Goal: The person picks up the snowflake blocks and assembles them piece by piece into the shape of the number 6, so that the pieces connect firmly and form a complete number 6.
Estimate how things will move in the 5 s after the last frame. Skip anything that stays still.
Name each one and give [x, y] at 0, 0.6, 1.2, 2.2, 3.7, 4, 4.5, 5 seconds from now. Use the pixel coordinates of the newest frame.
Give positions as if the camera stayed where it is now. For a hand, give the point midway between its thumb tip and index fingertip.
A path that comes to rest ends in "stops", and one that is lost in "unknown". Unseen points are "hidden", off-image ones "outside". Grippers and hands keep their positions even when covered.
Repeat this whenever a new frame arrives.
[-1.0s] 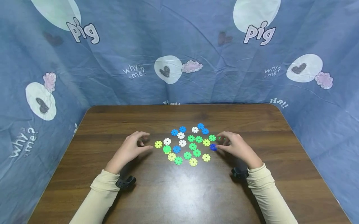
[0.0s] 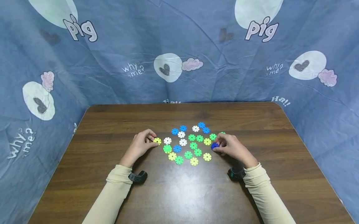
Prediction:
yellow snowflake block: [157, 141] [176, 137] [181, 143] [182, 145] [176, 139] [176, 139] stops
dark blue snowflake block: [215, 146] [197, 137] [189, 143] [189, 147] [182, 139] [183, 140] [185, 141] [185, 141]
green snowflake block: [197, 152] [197, 152] [197, 152] [197, 152] [197, 152] [198, 150] [193, 141] [193, 141]
left hand: [152, 140] [169, 136] [175, 142] [176, 144] [170, 137] stops
right hand: [208, 146] [195, 138] [187, 145] [186, 147] [192, 152] [193, 151] [191, 142] [191, 142]

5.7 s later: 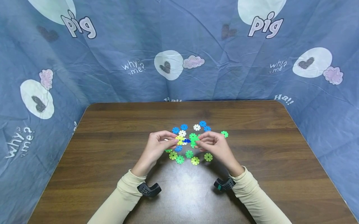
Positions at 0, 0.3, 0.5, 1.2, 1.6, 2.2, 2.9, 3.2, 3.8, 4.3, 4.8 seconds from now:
yellow snowflake block: [179, 140] [182, 141] [182, 142] [181, 141] [180, 136] [176, 135] [174, 129] [174, 129] [177, 130] stops
dark blue snowflake block: [187, 141] [188, 143] [188, 142] [188, 141] [186, 139] [181, 141] [177, 134] [178, 134] [179, 136] stops
green snowflake block: [194, 140] [195, 141] [194, 141] [193, 139] [193, 140] [187, 145] [182, 140] [182, 140] [183, 142] stops
yellow snowflake block: [195, 161] [195, 161] [195, 161] [195, 161] [195, 161] [195, 161] [195, 161] [194, 161] [192, 145] stops
left hand: [172, 139] [174, 140] [174, 141] [174, 140] [174, 139] [179, 144] [174, 140] [174, 140] [176, 141] [176, 142] [177, 144]
right hand: [191, 141] [192, 142] [192, 143] [192, 141] [192, 142] [184, 148] [189, 161] [189, 160] [187, 146] stops

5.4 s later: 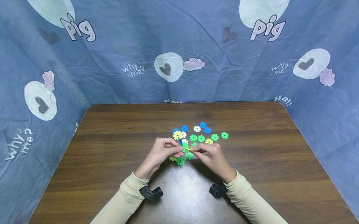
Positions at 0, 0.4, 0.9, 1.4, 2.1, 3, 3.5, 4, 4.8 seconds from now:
yellow snowflake block: [178, 136] [177, 137] [173, 133] [171, 131] [166, 127] [165, 127] [165, 128] [167, 128] [168, 130]
dark blue snowflake block: [181, 142] [180, 144] [177, 140] [174, 138] [171, 134] [169, 133] [170, 133] [171, 134] [172, 136]
green snowflake block: [185, 147] [184, 149] [182, 145] [180, 143] [176, 139] [175, 138] [175, 137] [177, 138] [177, 140]
yellow snowflake block: [190, 149] [189, 151] [187, 149] [185, 145] [181, 140] [181, 140] [181, 139] [182, 141] [182, 143]
left hand: [177, 148] [176, 149] [173, 146] [172, 143] [167, 139] [167, 139] [168, 138] [169, 140] [170, 142]
right hand: [186, 151] [185, 152] [182, 149] [184, 147] [179, 144] [181, 143] [187, 141] [186, 141] [184, 143]

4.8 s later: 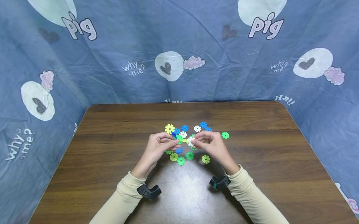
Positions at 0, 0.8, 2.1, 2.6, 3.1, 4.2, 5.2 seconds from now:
yellow snowflake block: [170, 129] [176, 120] [170, 118] [170, 117] [171, 119] [170, 122] [174, 120]
dark blue snowflake block: [174, 134] [176, 127] [170, 124] [171, 125] [172, 125] [171, 129] [174, 127]
green snowflake block: [179, 139] [177, 133] [170, 131] [171, 131] [172, 132] [173, 135] [175, 134]
yellow snowflake block: [185, 141] [181, 138] [176, 136] [176, 137] [178, 138] stops
white snowflake block: [191, 142] [186, 143] [181, 141] [181, 141] [183, 142] stops
yellow snowflake block: [206, 159] [206, 159] [206, 159] [192, 148] [189, 147] [190, 149] [194, 143]
right hand: [187, 141] [184, 144] [201, 159] [188, 150] [186, 149] [185, 150] [189, 146]

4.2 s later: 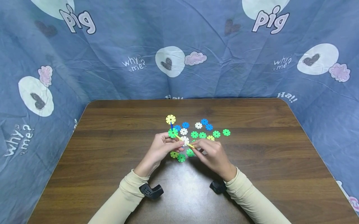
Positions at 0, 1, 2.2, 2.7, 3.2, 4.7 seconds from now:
yellow snowflake block: [171, 119] [175, 117] [176, 117] [178, 120] [178, 121] [167, 116]
yellow snowflake block: [191, 146] [195, 140] [194, 144] [194, 145] [193, 147] [189, 136]
right hand: [186, 147] [190, 143] [190, 144] [189, 146] [188, 147] [192, 142]

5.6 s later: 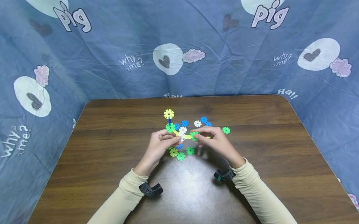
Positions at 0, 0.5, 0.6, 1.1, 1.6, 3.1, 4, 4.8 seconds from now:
yellow snowflake block: [169, 114] [169, 115] [169, 115] [169, 114] [178, 106] [181, 104] [181, 103] [184, 106]
dark blue snowflake block: [169, 121] [170, 122] [170, 122] [169, 121] [175, 113] [177, 110] [177, 109] [179, 111]
green snowflake block: [170, 128] [171, 129] [171, 129] [170, 128] [173, 120] [173, 116] stops
yellow snowflake block: [176, 133] [177, 134] [176, 134] [176, 133] [177, 128] [174, 123] stops
white snowflake block: [182, 136] [182, 137] [182, 137] [182, 136] [180, 132] [175, 129] stops
yellow snowflake block: [188, 137] [188, 138] [188, 138] [188, 137] [186, 137] [180, 134] stops
green snowflake block: [195, 136] [194, 137] [194, 137] [193, 136] [191, 139] [186, 139] stops
green snowflake block: [190, 151] [190, 151] [190, 151] [190, 151] [190, 151] [193, 152] [191, 138] [190, 141]
right hand: [188, 135] [187, 135] [187, 136] [186, 133] [188, 139] [188, 151] [188, 139] [188, 142]

